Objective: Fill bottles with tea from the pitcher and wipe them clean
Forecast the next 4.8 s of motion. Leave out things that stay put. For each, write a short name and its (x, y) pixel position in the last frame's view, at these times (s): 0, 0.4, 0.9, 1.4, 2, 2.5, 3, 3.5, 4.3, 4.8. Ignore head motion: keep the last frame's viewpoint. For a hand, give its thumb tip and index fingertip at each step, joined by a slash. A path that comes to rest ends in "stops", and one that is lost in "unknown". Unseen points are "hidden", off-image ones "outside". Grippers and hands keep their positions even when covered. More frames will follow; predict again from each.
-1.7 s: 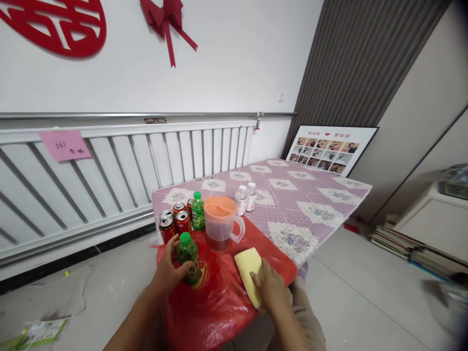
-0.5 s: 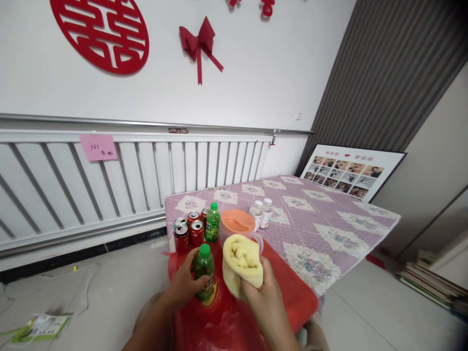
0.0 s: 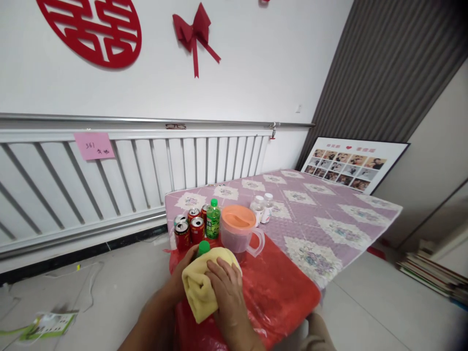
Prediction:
yellow cloth: (205, 284) (214, 296) (208, 285) (220, 279) (207, 300) (206, 281) (211, 299) (204, 268) (217, 282) (208, 282)
green-capped tea bottle: (203, 255) (203, 265) (201, 258) (199, 265) (200, 264) (197, 257) (200, 263) (196, 248) (197, 262) (196, 255)
left hand: (206, 268)/(204, 247) (204, 276)/(206, 247) (206, 276)/(207, 248) (206, 269)/(197, 240) (201, 268)/(202, 247) (204, 271)/(205, 247) (200, 269)/(202, 244) stops
right hand: (212, 286)/(203, 275) (219, 293)/(214, 284) (210, 285)/(208, 276) (221, 279)/(225, 260) (212, 295)/(208, 287) (207, 279)/(208, 265) (215, 295)/(212, 281) (204, 267)/(204, 251) (217, 279)/(215, 262) (207, 280)/(207, 262)

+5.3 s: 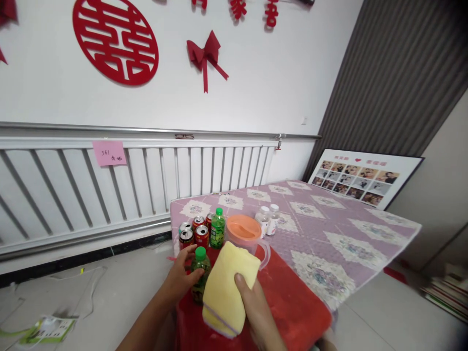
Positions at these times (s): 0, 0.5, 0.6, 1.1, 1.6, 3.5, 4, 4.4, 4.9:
yellow cloth: (228, 290) (218, 287) (218, 297) (217, 272) (220, 298) (234, 323) (232, 328) (242, 333) (249, 342)
green-capped tea bottle: (200, 275) (198, 274) (198, 276) (196, 268) (200, 277) hidden (201, 282) (209, 287) (212, 293)
right hand: (238, 270)/(233, 261) (220, 268)/(218, 260) (219, 279)/(220, 265) (219, 253)/(218, 248) (220, 280)/(220, 267) (236, 300)/(229, 303) (234, 309)/(228, 306) (245, 317)/(238, 312) (252, 328)/(246, 325)

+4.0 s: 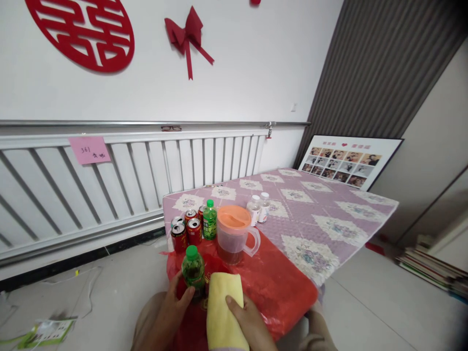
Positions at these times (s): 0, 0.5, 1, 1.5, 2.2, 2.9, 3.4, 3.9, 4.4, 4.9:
yellow cloth: (225, 312) (235, 316) (241, 323) (259, 318) (222, 282) (227, 289) (224, 297) (225, 279) (224, 302) (219, 294)
green-capped tea bottle: (194, 273) (201, 277) (206, 282) (204, 280) (201, 276) (202, 281) (202, 281) (201, 282) (203, 282) (199, 273)
left hand: (192, 286)/(186, 269) (199, 293)/(193, 273) (203, 301)/(198, 280) unknown
right hand: (226, 294)/(222, 293) (237, 301)/(231, 297) (243, 311)/(238, 307) (260, 307)/(252, 299) (220, 257)/(217, 251) (224, 267)/(226, 249) (224, 276)/(223, 265) (225, 255)/(224, 242) (225, 279)/(223, 269) (220, 271)/(225, 254)

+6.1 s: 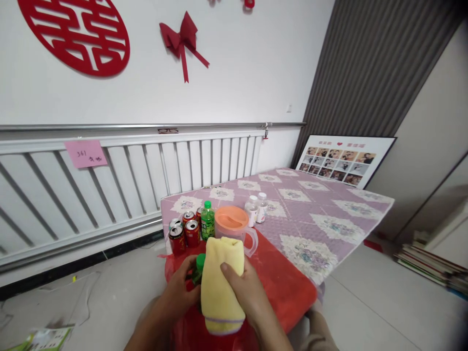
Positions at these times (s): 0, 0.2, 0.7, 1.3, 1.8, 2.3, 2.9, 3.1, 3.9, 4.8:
yellow cloth: (222, 285) (225, 286) (228, 297) (224, 313) (218, 284) (224, 304) (225, 312) (226, 310) (222, 281) (223, 296)
green-capped tea bottle: (199, 275) (202, 283) (203, 283) (201, 287) (197, 278) (202, 284) stops
right hand: (223, 262)/(223, 252) (223, 267)/(220, 257) (228, 275)/(227, 261) (225, 289)/(222, 274) (219, 260)/(216, 254) (224, 282)/(224, 267) (225, 287)/(224, 274) (227, 286)/(226, 272) (220, 262)/(217, 256) (224, 277)/(223, 265)

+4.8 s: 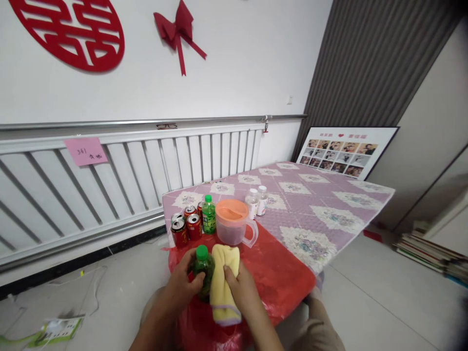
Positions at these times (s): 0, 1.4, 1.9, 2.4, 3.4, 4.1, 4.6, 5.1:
yellow cloth: (224, 284) (227, 292) (219, 257) (226, 290) (227, 304) (220, 268) (221, 275) (222, 282)
right hand: (225, 266)/(224, 255) (227, 271)/(227, 259) (218, 239)/(217, 231) (226, 275)/(223, 270) (228, 283)/(226, 275) (219, 249)/(218, 237) unknown

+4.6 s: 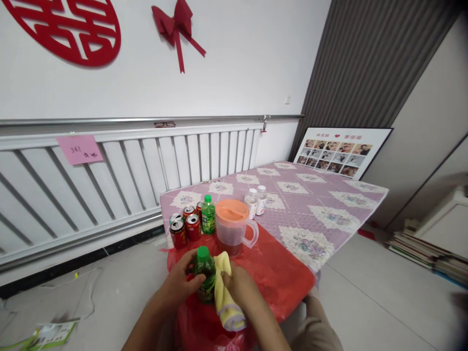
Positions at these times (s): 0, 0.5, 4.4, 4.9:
yellow cloth: (222, 278) (223, 284) hidden (247, 277)

